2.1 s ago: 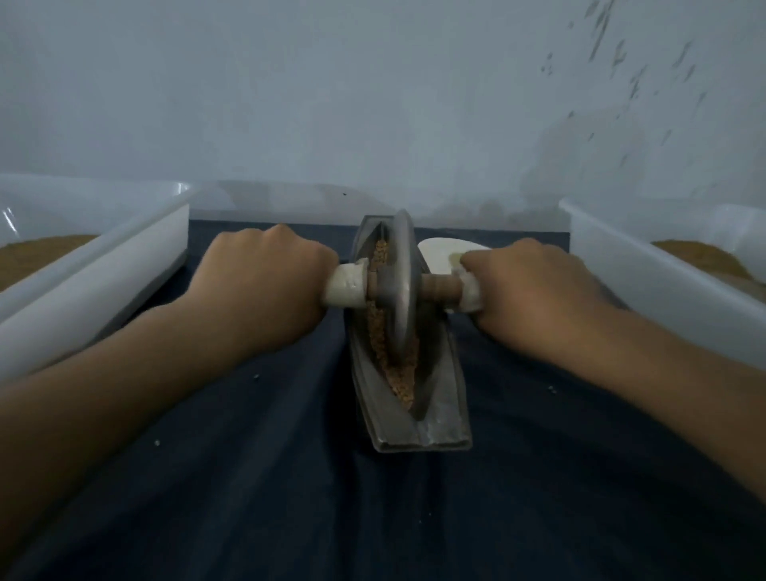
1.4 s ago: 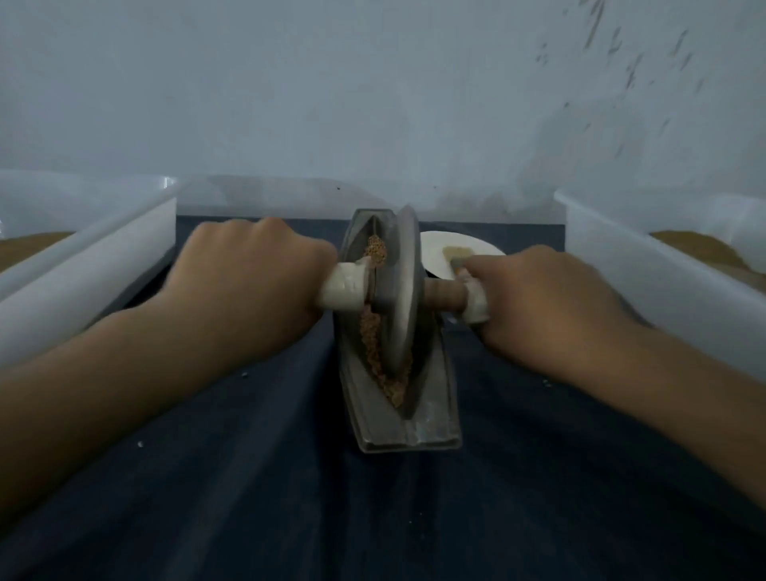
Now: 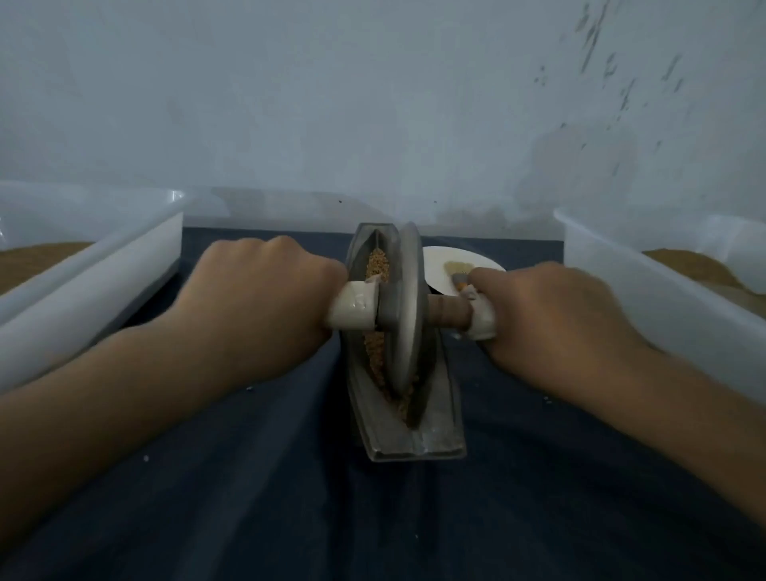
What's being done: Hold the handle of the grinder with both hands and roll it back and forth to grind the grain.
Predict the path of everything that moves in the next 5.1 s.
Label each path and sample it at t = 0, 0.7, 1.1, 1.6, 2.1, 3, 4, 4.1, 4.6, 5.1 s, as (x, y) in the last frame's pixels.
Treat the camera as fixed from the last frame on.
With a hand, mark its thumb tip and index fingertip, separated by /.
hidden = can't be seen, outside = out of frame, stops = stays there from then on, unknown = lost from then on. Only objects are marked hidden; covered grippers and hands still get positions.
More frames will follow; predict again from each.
metal grinding wheel with handles: (408, 308) (414, 318) (388, 255) (390, 284) (407, 318) (382, 256) (391, 303) (404, 312) (389, 286) (379, 250)
left hand: (311, 311)/(302, 299) (300, 322)/(293, 304) (325, 248)/(323, 244) (316, 275)/(310, 273) (307, 326)/(289, 311) (318, 257)/(313, 254) (307, 309)/(292, 304) (300, 320)/(285, 309) (318, 298)/(303, 287) (322, 252)/(317, 250)
right hand: (488, 325)/(494, 308) (493, 346)/(498, 324) (442, 266)/(444, 262) (450, 290)/(463, 288) (482, 341)/(509, 331) (452, 265)/(452, 260) (473, 310)/(492, 302) (484, 321)/(503, 310) (458, 299)/(471, 296) (446, 256)/(440, 249)

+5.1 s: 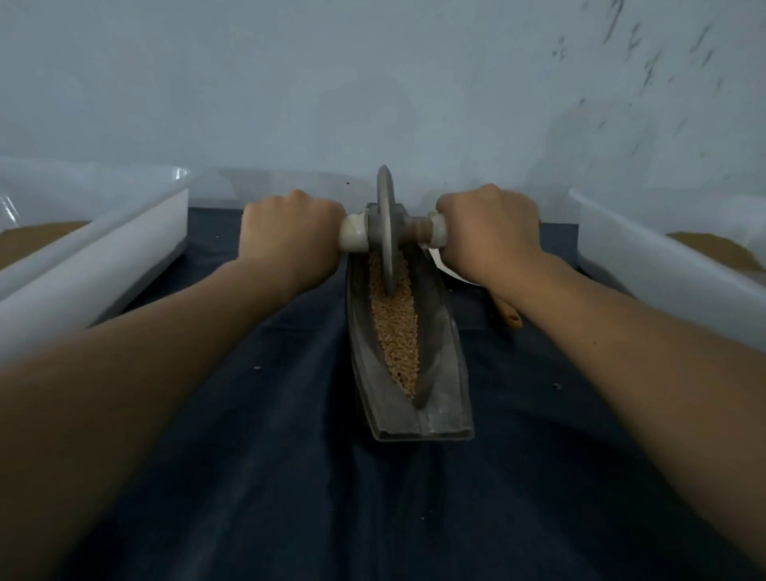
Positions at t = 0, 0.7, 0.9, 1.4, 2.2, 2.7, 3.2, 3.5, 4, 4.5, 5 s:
metal grinding wheel with handles: (387, 230) (407, 238) (411, 290) (406, 258) (418, 290) (392, 248) (393, 227) (416, 288) (399, 259) (393, 233) (403, 270)
left hand: (329, 231)/(324, 230) (332, 233)/(335, 230) (302, 298)/(297, 281) (326, 249)/(325, 245) (304, 291)/(299, 283) (324, 253)/(321, 250) (330, 227)/(328, 221) (306, 287)/(304, 278) (322, 252)/(319, 249) (325, 230)/(323, 232) (306, 272)/(305, 267)
right hand: (456, 236)/(450, 229) (452, 267)/(459, 264) (483, 303)/(503, 293) (451, 276)/(465, 270) (476, 305)/(489, 304) (455, 262)/(464, 262) (444, 234)/(446, 231) (477, 308)/(494, 298) (451, 275)/(462, 273) (448, 242)/(448, 237) (463, 285)/(478, 281)

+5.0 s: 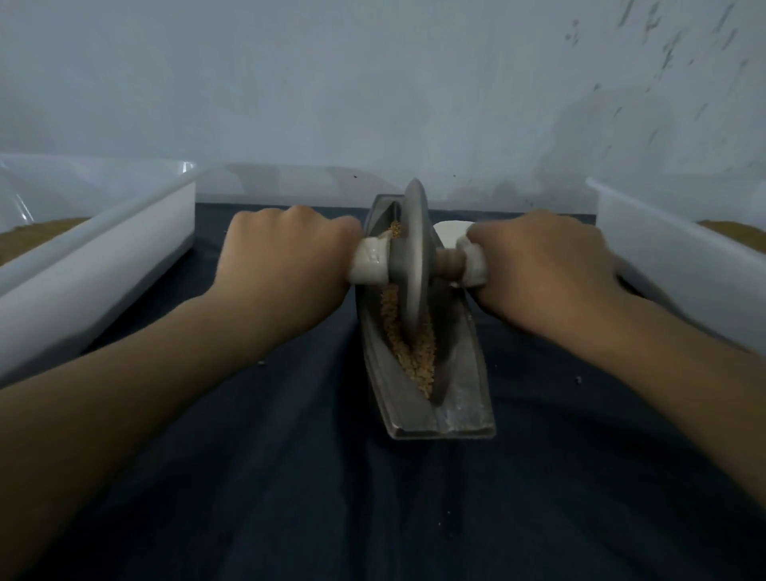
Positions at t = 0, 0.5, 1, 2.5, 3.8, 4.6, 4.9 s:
metal grinding wheel with handles: (415, 261) (418, 278) (406, 250) (396, 234) (405, 237) (406, 247) (410, 228)
left hand: (315, 264)/(314, 259) (315, 284)/(309, 271) (326, 248)/(320, 249) (337, 243)/(326, 244) (326, 245)/(325, 242) (323, 250)/(323, 248) (326, 233)/(328, 232)
right hand: (477, 276)/(494, 272) (495, 296)/(516, 284) (469, 257)/(474, 249) (460, 252)/(464, 245) (460, 238)/(460, 232) (474, 248)/(473, 241) (466, 228)/(466, 220)

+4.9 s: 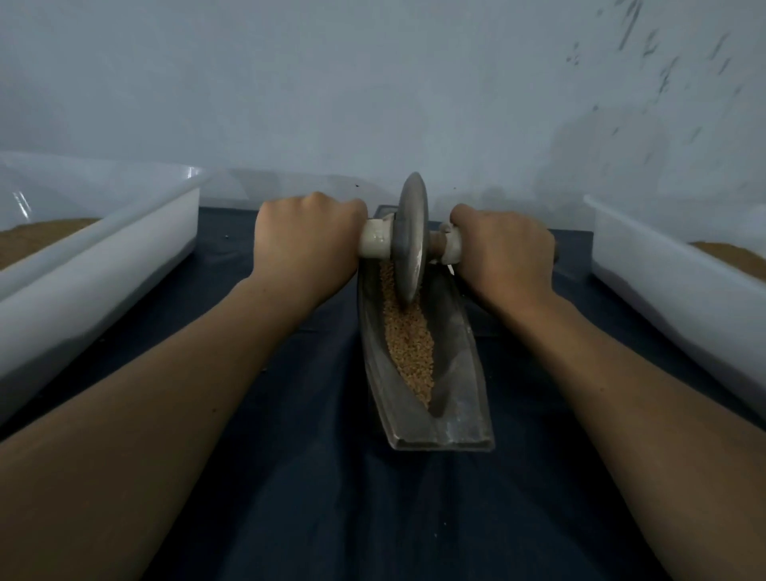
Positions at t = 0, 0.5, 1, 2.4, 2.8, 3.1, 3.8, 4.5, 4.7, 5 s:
metal grinding wheel with handles: (412, 240) (420, 286) (407, 240) (403, 252) (408, 280) (404, 246) (405, 279) (399, 244) (406, 273) (408, 280)
left hand: (329, 242)/(330, 242) (318, 293)/(317, 283) (332, 238)/(331, 240) (337, 291)/(325, 283) (323, 318)/(311, 309) (343, 276)/(336, 257) (325, 318)/(317, 308) (337, 281)/(328, 273) (336, 309)/(325, 293) (334, 314)/(318, 301)
right hand: (466, 242)/(467, 234) (500, 301)/(497, 293) (469, 236)/(467, 234) (456, 259)/(459, 256) (478, 317)/(475, 299) (462, 281)/(469, 268) (470, 317)/(477, 303) (460, 269)/(464, 260) (471, 309)/(472, 296) (473, 317)/(476, 303)

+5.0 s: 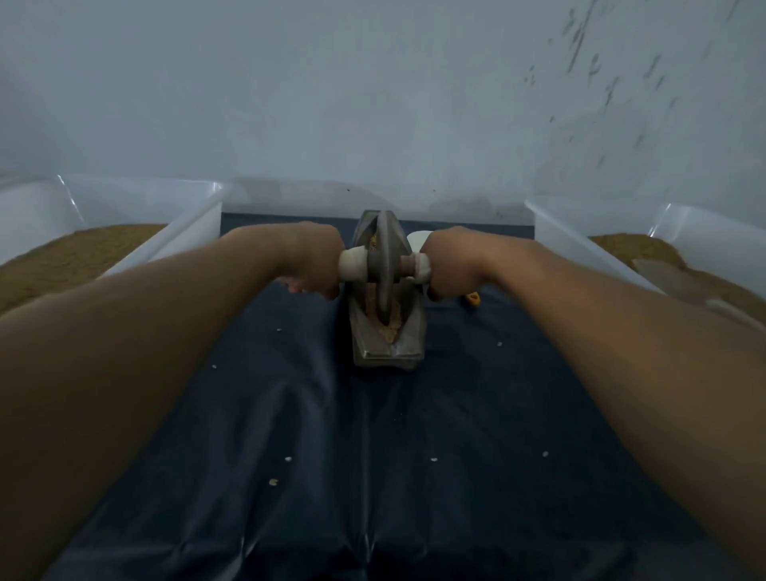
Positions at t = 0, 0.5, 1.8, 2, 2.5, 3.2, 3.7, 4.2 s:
metal grinding wheel with handles: (384, 266) (379, 228) (384, 247) (383, 262) (390, 223) (387, 264) (391, 229) (392, 260)
left hand: (330, 292)/(318, 282) (340, 252)/(333, 239) (335, 261)/(329, 254) (324, 290)/(316, 284) (341, 230)/(336, 222) (327, 292)/(320, 284) (342, 233)/(340, 226) (335, 277)/(334, 265)
right hand: (433, 293)/(436, 282) (422, 247)/(424, 241) (430, 270)/(431, 265) (437, 285)/(436, 279) (427, 232)/(432, 235) (440, 292)/(438, 281) (428, 246)/(436, 244) (447, 289)/(445, 281)

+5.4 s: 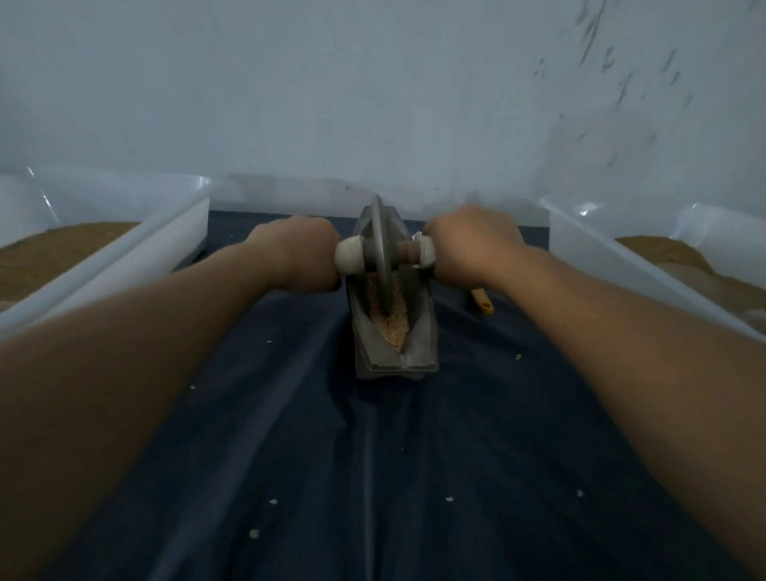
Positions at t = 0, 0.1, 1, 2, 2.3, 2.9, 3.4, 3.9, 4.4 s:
metal grinding wheel with handles: (382, 253) (381, 245) (390, 253) (392, 246) (397, 242) (391, 247) (384, 252) (387, 245) (388, 258)
left hand: (335, 282)/(325, 266) (337, 275)/(326, 259) (333, 281)/(326, 268) (335, 272)/(330, 254) (336, 263)/(334, 243) (335, 271)/(335, 254) (334, 276)/(333, 260) (338, 274)/(333, 254) (334, 279)/(332, 266)

